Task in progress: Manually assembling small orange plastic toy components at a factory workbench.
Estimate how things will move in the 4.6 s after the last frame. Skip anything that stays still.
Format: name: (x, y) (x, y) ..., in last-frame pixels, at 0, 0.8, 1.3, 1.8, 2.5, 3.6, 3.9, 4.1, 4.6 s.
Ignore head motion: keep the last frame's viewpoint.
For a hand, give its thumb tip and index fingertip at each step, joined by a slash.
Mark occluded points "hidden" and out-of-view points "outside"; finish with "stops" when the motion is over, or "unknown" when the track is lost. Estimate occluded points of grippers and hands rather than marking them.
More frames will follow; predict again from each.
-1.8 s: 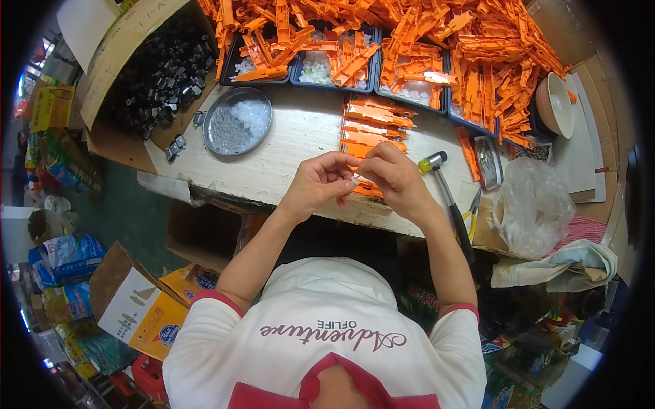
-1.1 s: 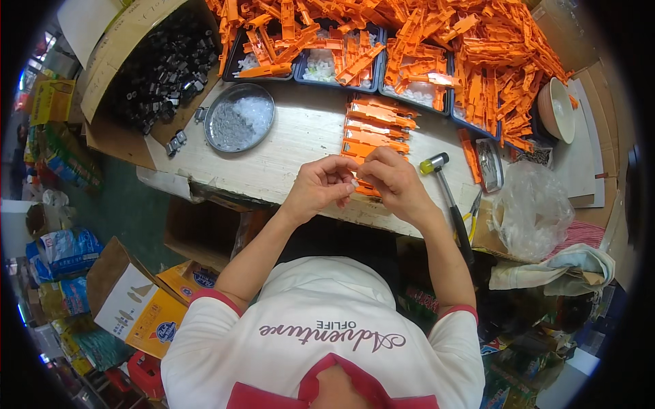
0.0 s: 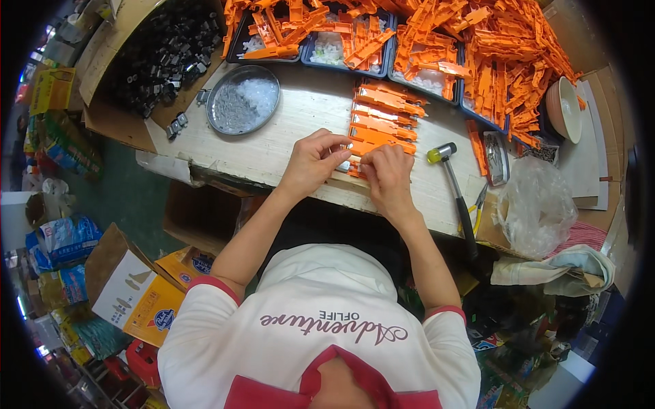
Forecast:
small white plastic gear: hidden hidden hidden (430, 68) (384, 160) (360, 169) hidden hidden hidden
left hand: (348, 154)/(351, 144) (380, 138)/(377, 128) (424, 85)/(424, 83) (430, 68)/(430, 72) (377, 165)/(381, 157) (357, 177)/(361, 163) (361, 174)/(363, 165) (386, 156)/(383, 151) (466, 102)/(465, 101)
right hand: (366, 168)/(368, 164) (500, 161)/(501, 157) (494, 168)/(495, 165) (499, 160)/(500, 155) (396, 151)/(394, 151) (371, 179)/(370, 171) (409, 172)/(410, 165) (473, 159)/(474, 155) (491, 158)/(494, 155)

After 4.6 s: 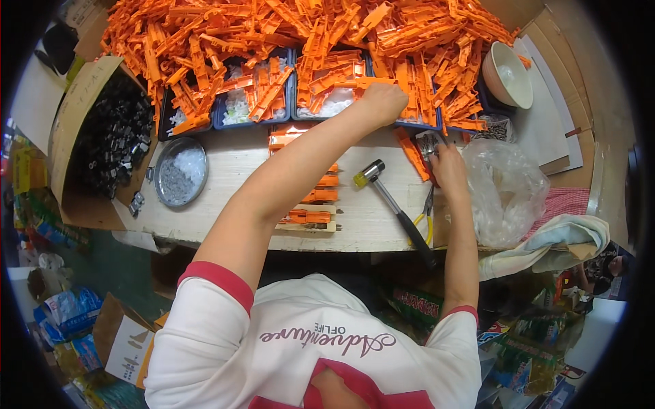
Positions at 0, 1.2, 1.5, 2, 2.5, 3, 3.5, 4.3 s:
small white plastic gear: hidden hidden (395, 102) (331, 199) (308, 209) (307, 213) (298, 211) (297, 212)
thin metal axle pin: hidden hidden hidden (335, 193) (322, 202) (308, 211) hidden hidden
left hand: (389, 110)/(389, 109) (384, 104)/(383, 103) (392, 98)/(394, 100) (327, 203)/(330, 193) (310, 218)/(310, 208) (302, 220)/(303, 207) (290, 215)/(289, 208) (292, 220)/(290, 214)
right hand: (436, 156)/(439, 151) (434, 159)/(433, 154) (439, 151)/(438, 146) (345, 192)/(343, 189) (316, 207)/(312, 204) (314, 210)/(310, 208) (309, 217)/(307, 212) (309, 217)/(306, 211)

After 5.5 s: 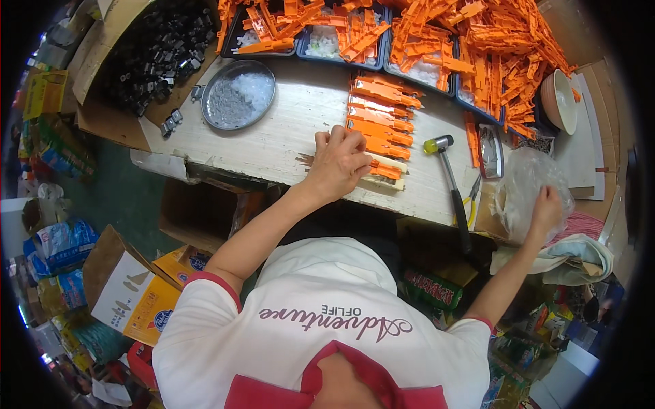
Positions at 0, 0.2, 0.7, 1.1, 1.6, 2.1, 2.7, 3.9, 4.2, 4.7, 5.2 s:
small translucent plastic plunger: hidden hidden hidden hidden hidden hidden (240, 81) (290, 113) (335, 133) (349, 140) (363, 151)
small metal coil spring: hidden hidden hidden hidden hidden hidden hidden hidden (365, 142) (365, 144) (373, 153)
left hand: (364, 169)/(367, 163) (365, 170)/(367, 165) (362, 170)/(361, 167) (252, 37)/(256, 35) (246, 39)/(249, 36) (245, 40)/(247, 33) (239, 82)/(236, 87) (279, 116)/(281, 110) (323, 135)/(326, 127) (341, 146)/(344, 136) (353, 155)/(361, 148)
right hand: (541, 186)/(541, 187) (535, 201)/(533, 198) (531, 201)/(530, 195) (532, 202)/(532, 201) (532, 203)/(530, 205) (537, 202)/(537, 203) (543, 195)/(545, 194) (439, 153)/(437, 139) (374, 150)/(373, 138) (372, 152)/(371, 143) (380, 159)/(374, 153)

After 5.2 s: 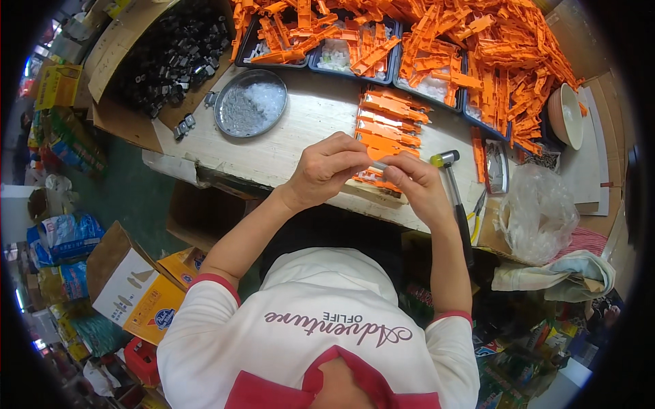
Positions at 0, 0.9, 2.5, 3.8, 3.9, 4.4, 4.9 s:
small mallet with yellow tip: (456, 199) (456, 199) (456, 199) (456, 199) (456, 199) (456, 192) (431, 201)
orange plastic toy cover shell: (462, 80) (462, 80) (476, 81) (378, 178) stops
small translucent plastic plunger: (370, 164) (376, 177) hidden hidden hidden hidden hidden
small metal coil spring: (380, 166) (392, 183) (394, 184) hidden hidden hidden hidden
left hand: (361, 167)/(369, 161) (374, 181)/(373, 168) (373, 181)/(372, 175) (344, 175)/(357, 169) (343, 176)/(358, 169) (339, 174)/(357, 169) (334, 182)/(374, 179)
right hand: (386, 172)/(381, 166) (400, 187)/(401, 183) (467, 99)/(476, 88) (451, 183)/(447, 181) (451, 184)/(447, 182) (455, 191)/(460, 183) (431, 203)/(434, 195)

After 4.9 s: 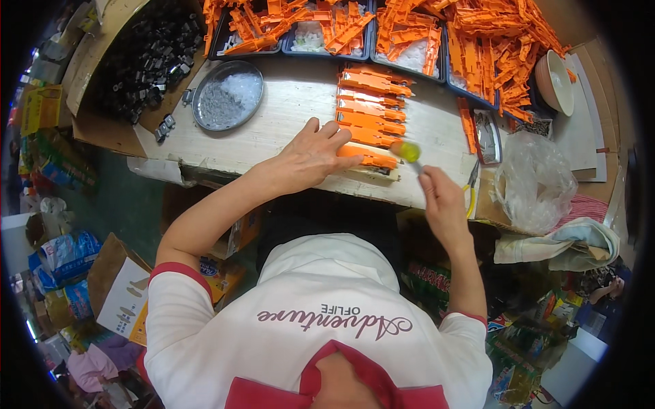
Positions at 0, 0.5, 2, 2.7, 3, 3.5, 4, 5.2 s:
small mallet with yellow tip: (423, 176) (408, 175) (385, 142) (381, 143) (468, 149) (464, 141) (462, 147) (462, 147)
orange plastic toy cover shell: (366, 156) (365, 156) (361, 153) (360, 152) (368, 156) (381, 83) (373, 90) (373, 90)
left hand: (320, 165)/(361, 159) (327, 164)/(360, 158) (355, 190)/(369, 170) (352, 185)/(364, 170) (348, 154)/(359, 144) (358, 99)/(368, 96) (248, 99)/(246, 92) (174, 129)/(167, 125)
right hand: (424, 178)/(426, 170) (408, 181)/(416, 184) (391, 144)/(392, 142) (389, 147)/(388, 142) (469, 150)/(470, 141) (462, 144)/(464, 131) (368, 51)/(346, 34) outside

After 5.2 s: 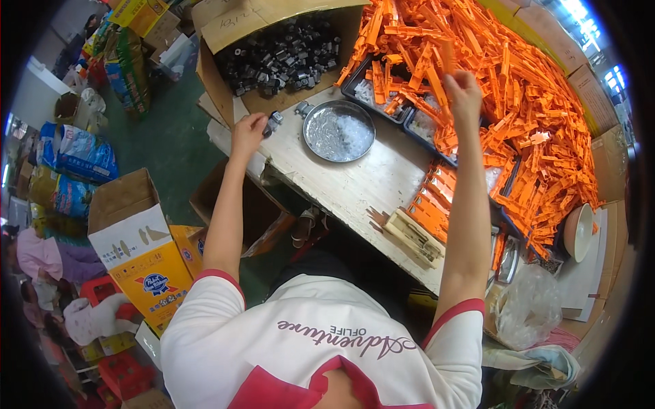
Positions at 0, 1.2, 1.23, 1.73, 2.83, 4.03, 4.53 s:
orange plastic toy base shell: (448, 61) (414, 230) (414, 231) (409, 232) (415, 239) stops
small black and silver gearbox: (268, 129) (271, 142) (273, 143) (400, 224) stops
left hand: (270, 126)/(265, 118) (275, 146)/(274, 135) (279, 148)/(278, 137) (395, 228)/(404, 221) (412, 172)/(410, 167) (430, 116)/(427, 116) (431, 134)/(430, 130)
right hand: (448, 76)/(451, 76) (396, 238)/(403, 217) (398, 237)/(404, 218) (423, 234)/(420, 228) (471, 266)/(472, 252) (509, 256)/(510, 255) (506, 257)/(508, 255)

